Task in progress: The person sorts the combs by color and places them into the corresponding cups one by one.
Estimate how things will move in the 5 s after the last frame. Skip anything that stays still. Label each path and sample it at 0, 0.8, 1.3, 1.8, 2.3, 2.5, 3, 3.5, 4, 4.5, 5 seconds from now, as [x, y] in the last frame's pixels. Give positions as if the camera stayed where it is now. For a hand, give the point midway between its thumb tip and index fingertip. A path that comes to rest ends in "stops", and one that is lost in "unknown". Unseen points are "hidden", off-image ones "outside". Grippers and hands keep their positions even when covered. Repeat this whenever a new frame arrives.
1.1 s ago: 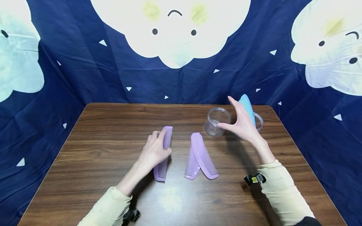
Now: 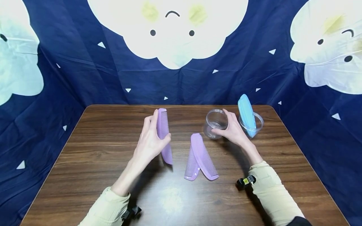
purple comb: [165, 136] [176, 120] [191, 114] [215, 108] [220, 121] [219, 125] [218, 130] stops
clear plastic cup: [215, 124] [216, 130] [218, 136] [218, 139] stops
left hand: [157, 122] [168, 110] [180, 105] [203, 102] [211, 114] [211, 116] [194, 115] [192, 129] [197, 151] [198, 159] [196, 160]
right hand: [214, 120] [214, 127] [216, 133] [216, 136] stops

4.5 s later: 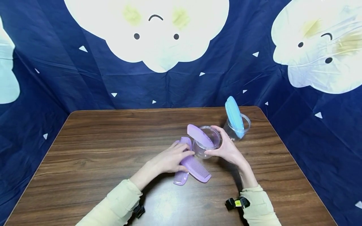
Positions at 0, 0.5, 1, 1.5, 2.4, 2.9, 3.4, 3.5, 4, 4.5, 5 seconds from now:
purple comb: [193, 165] [190, 164] [189, 163] [188, 164] [189, 160] [206, 144] [214, 129] [214, 129] [213, 133] [204, 136] [200, 134]
left hand: [187, 163] [185, 164] [183, 165] [183, 166] [184, 162] [203, 147] [211, 131] [211, 131] [209, 131] [203, 124] [190, 123]

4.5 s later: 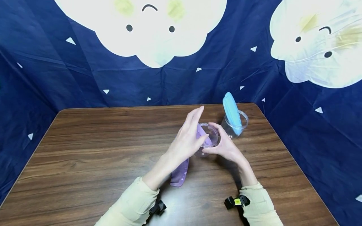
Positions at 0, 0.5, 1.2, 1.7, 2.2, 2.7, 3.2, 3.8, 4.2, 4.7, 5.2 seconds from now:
purple comb: [180, 171] [180, 171] [180, 171] [182, 162] [182, 162] [177, 159] [173, 150] [172, 117] [181, 105] [196, 111] [200, 119]
left hand: [201, 121] [188, 121] [181, 140] [183, 152] [181, 153] [177, 152] [169, 138] [165, 109] [174, 100] [188, 103] [193, 110]

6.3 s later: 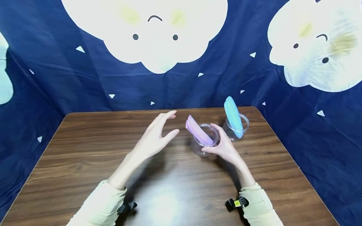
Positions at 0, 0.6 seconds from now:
left hand: [172, 120] [163, 129]

